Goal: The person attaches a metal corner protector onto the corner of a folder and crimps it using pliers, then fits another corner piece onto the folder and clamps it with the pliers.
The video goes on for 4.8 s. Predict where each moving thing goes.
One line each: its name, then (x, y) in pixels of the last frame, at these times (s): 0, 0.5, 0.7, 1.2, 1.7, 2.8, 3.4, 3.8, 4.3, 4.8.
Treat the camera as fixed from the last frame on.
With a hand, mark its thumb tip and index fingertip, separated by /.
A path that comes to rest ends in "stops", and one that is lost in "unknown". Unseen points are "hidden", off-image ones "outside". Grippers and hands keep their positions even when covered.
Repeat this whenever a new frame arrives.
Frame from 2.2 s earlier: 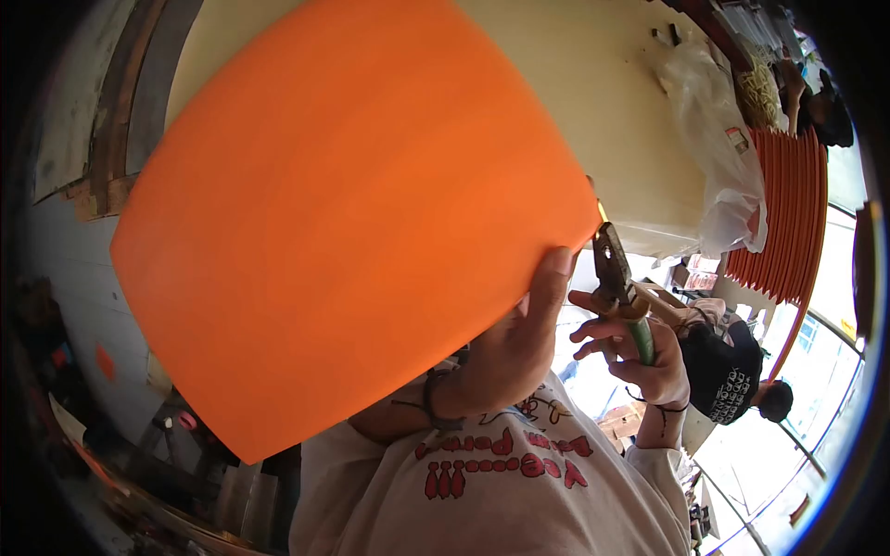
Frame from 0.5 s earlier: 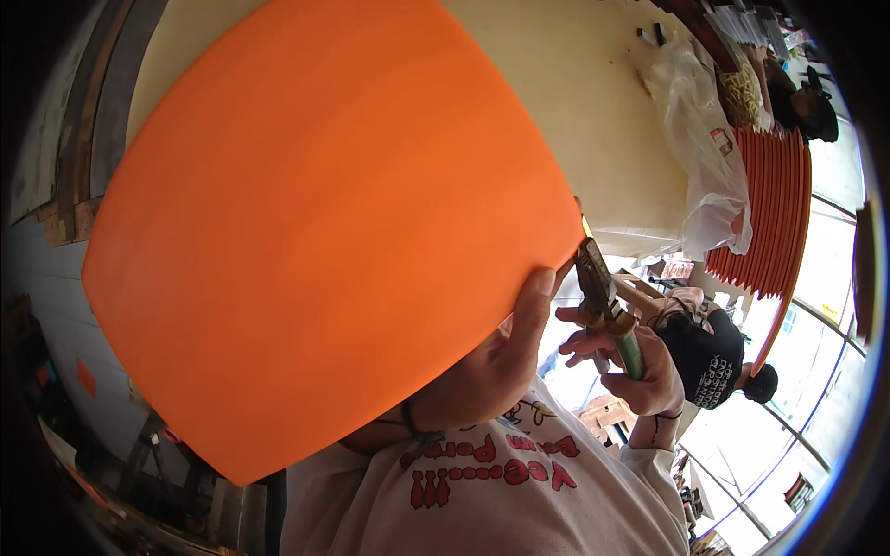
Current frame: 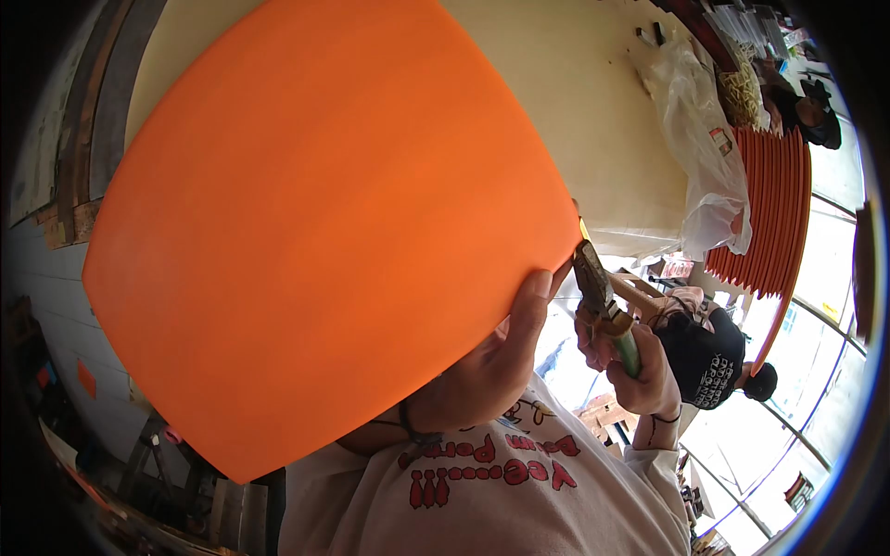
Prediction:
green-handled pliers: (608, 309) (606, 310) (604, 309) (604, 315) (588, 334) (602, 314) (598, 315) (596, 312) (606, 310) (598, 310)
right hand: (610, 364)/(585, 344) (602, 358)/(578, 336) (602, 374)/(568, 344) (616, 382)/(574, 342) (608, 381)/(568, 338) (602, 369)/(584, 359) (602, 362)/(590, 353) (596, 375)/(571, 353) (597, 389)/(572, 344) (597, 379)/(572, 347)

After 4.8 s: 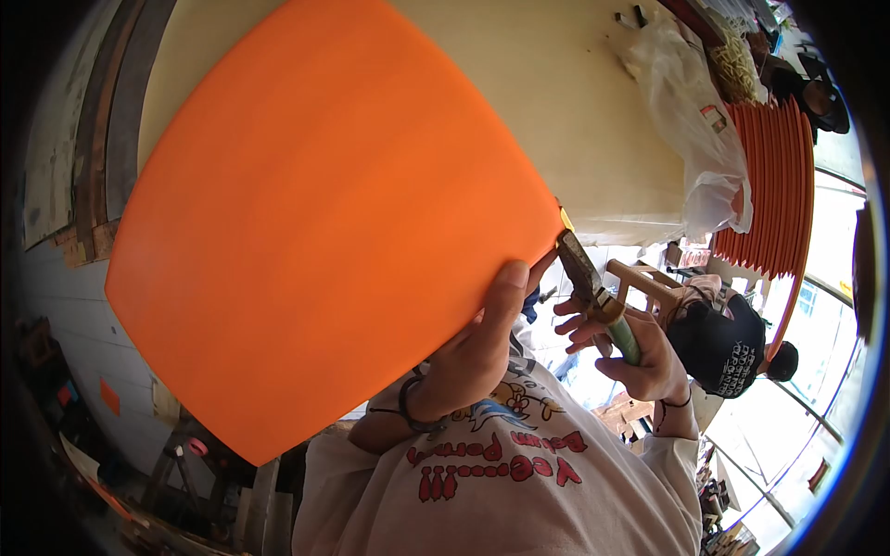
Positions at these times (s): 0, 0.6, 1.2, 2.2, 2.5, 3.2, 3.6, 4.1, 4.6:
orange folder: (331, 222) (319, 228) (324, 230) (313, 226) (311, 226) (309, 237) (217, 202) (239, 209) (239, 209)
green-handled pliers: (599, 299) (597, 298) (599, 304) (599, 305) (600, 302) (603, 304) (622, 302) (635, 289) (644, 292)
left hand: (515, 271)/(517, 209) (511, 269)/(514, 212) (511, 270)/(515, 221) (509, 267)/(515, 214) (514, 265)/(524, 210) (522, 264)/(523, 204) (454, 228)/(515, 212) outside/(362, 472) (460, 372)/(429, 347)
right hand: (603, 369)/(575, 337) (604, 349)/(586, 334) (613, 371)/(570, 318) (612, 372)/(573, 334) (607, 356)/(590, 345) (608, 372)/(585, 338) (615, 371)/(603, 342) (621, 356)/(614, 323) (631, 361)/(623, 335)

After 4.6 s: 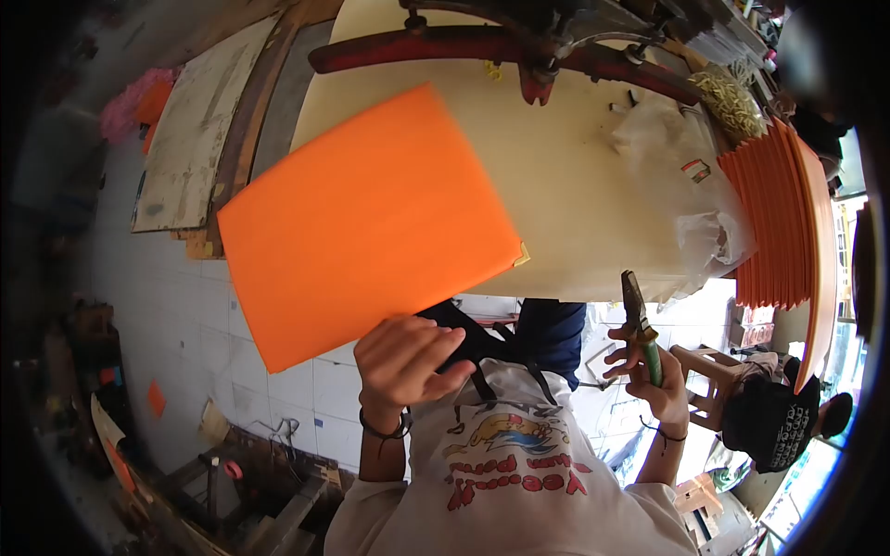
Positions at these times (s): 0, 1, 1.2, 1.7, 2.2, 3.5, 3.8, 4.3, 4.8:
orange folder: (364, 228) (345, 185) (335, 190) (327, 206) (320, 208) (322, 200) (311, 203) (332, 203) (337, 213)
green-handled pliers: (641, 328) (580, 306) (559, 315) (496, 339) (479, 346) (464, 342) (475, 361) (474, 357) (459, 351)
gold metal corner protector: (521, 256) (388, 322) (387, 323) (393, 321) (350, 321) (372, 318) (364, 316) (378, 317) (409, 314)
left hand: (470, 351)/(453, 334) (306, 258)/(289, 246) (380, 315)/(338, 287) (410, 317)/(373, 296) (332, 326)/(321, 294) (352, 283)/(354, 259) (335, 282)/(332, 256) (361, 293)/(353, 266) (363, 294)/(353, 265)
right hand: (634, 391)/(624, 366) (583, 363)/(564, 331) (567, 374)/(547, 353) (513, 393)/(493, 380) (495, 400)/(495, 389) (480, 404)/(459, 382) (490, 415)/(468, 399) (486, 409)/(449, 375) (490, 392)/(449, 365)

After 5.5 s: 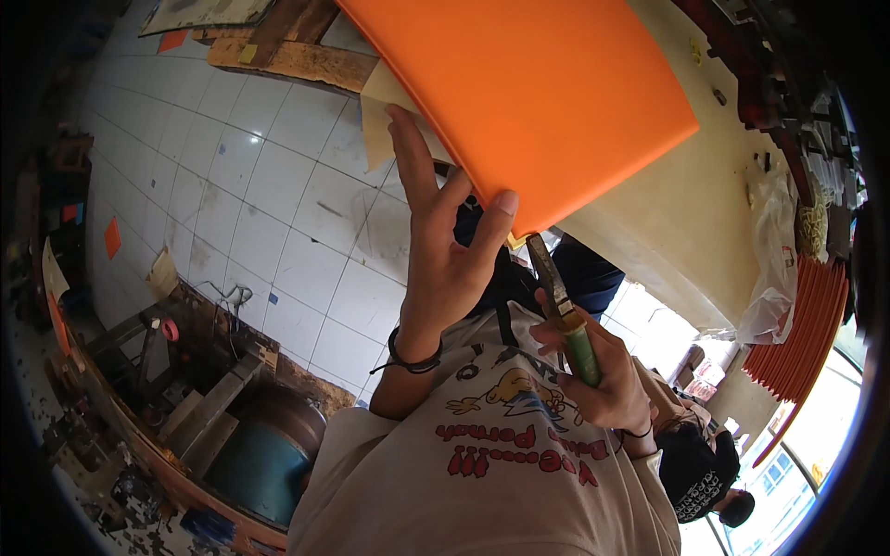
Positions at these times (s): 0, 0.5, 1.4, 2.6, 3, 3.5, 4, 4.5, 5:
orange folder: (519, 76) (517, 71) (518, 68) (580, 123) (578, 123) (583, 122) (585, 109) (628, 116) (583, 98)
green-handled pliers: (566, 313) (564, 309) (563, 312) hidden (602, 351) (596, 347) (637, 377) (716, 187) (717, 190)
gold metal corner protector: (517, 242) (517, 238) (517, 235) hidden (641, 288) (639, 286) (653, 293) (660, 295) (655, 279)
left hand: (513, 200)/(511, 156) (511, 198)/(504, 151) (511, 199)/(501, 148) (626, 281)/(622, 276) (629, 279)/(625, 269) (632, 280)/(625, 273) (632, 272)/(627, 270) (538, 270)/(521, 244) (430, 133)/(473, 76)
right hand: (571, 380)/(545, 317) (564, 375)/(542, 312) (557, 393)/(533, 337) unknown

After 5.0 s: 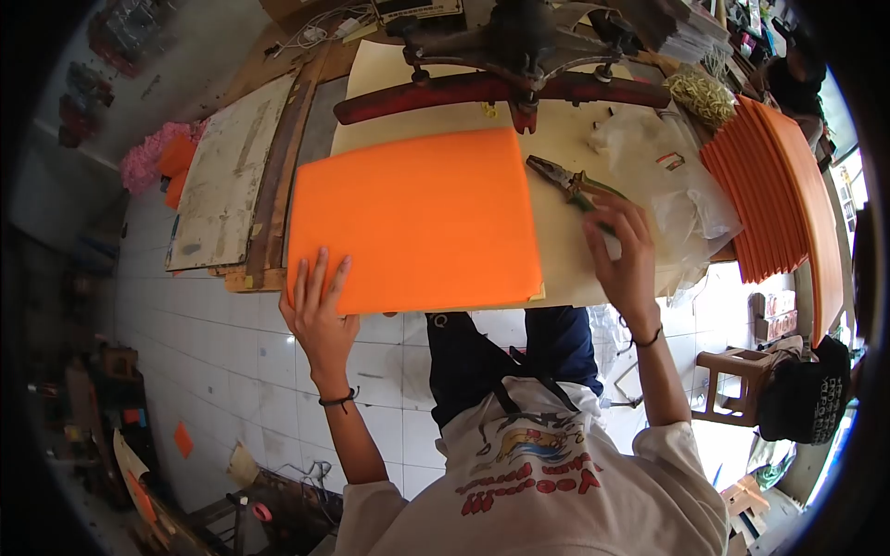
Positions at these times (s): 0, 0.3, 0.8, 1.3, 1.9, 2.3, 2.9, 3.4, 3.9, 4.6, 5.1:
orange folder: (414, 222) (422, 220) (420, 222) (421, 221) (415, 223) (407, 224) (398, 239) (390, 272) (354, 236) (364, 239) (369, 236)
gold metal corner protector: (538, 293) (567, 228) (565, 227) (563, 229) (562, 228) (552, 193) (531, 165) (444, 133) hidden hidden hidden
gold metal corner protector: hidden hidden hidden hidden hidden hidden hidden hidden hidden (514, 304) (500, 291)
left hand: (350, 293)/(344, 257) (400, 322)/(376, 284) (416, 328)/(389, 277) (438, 310)/(415, 264) (394, 334)/(359, 294) (411, 330)/(369, 297) (345, 338)/(362, 326) (445, 367)/(454, 353) (406, 294)/(430, 293) (450, 321)/(453, 283) (450, 314)/(460, 279)
right hand: (586, 229)/(592, 214) (572, 257)/(579, 231) (560, 241)/(567, 217) (568, 245)/(570, 222) (724, 252)/(718, 239) (676, 195)/(668, 175) (675, 183)/(669, 163) (670, 174)/(665, 155) (683, 210)/(678, 192) (528, 294)/(516, 279) (506, 294)/(497, 283)

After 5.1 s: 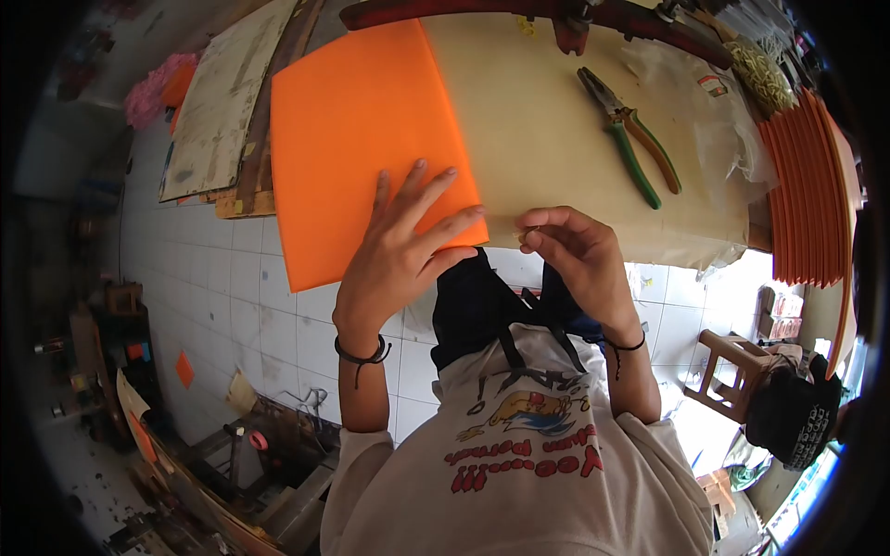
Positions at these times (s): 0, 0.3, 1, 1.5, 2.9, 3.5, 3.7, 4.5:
orange folder: (371, 153) (377, 152) (383, 151) (376, 152) (360, 156) (354, 152) stops
gold metal corner protector: (526, 234) (523, 227) (524, 217) (490, 242) (487, 240) stops
left hand: (463, 253)/(478, 212) (456, 246)/(469, 208) (447, 236)/(462, 211) (426, 245)/(443, 228) (441, 249)/(446, 229) (438, 247)/(445, 230) (443, 249)/(444, 229) (442, 247)/(453, 210)
right hand: (533, 237)/(523, 223) (535, 234)/(524, 218) (528, 229)/(522, 208) (499, 253)/(498, 234) (485, 254)/(487, 228) (476, 248)/(484, 226) (472, 249)/(482, 225) (479, 252)/(487, 228)

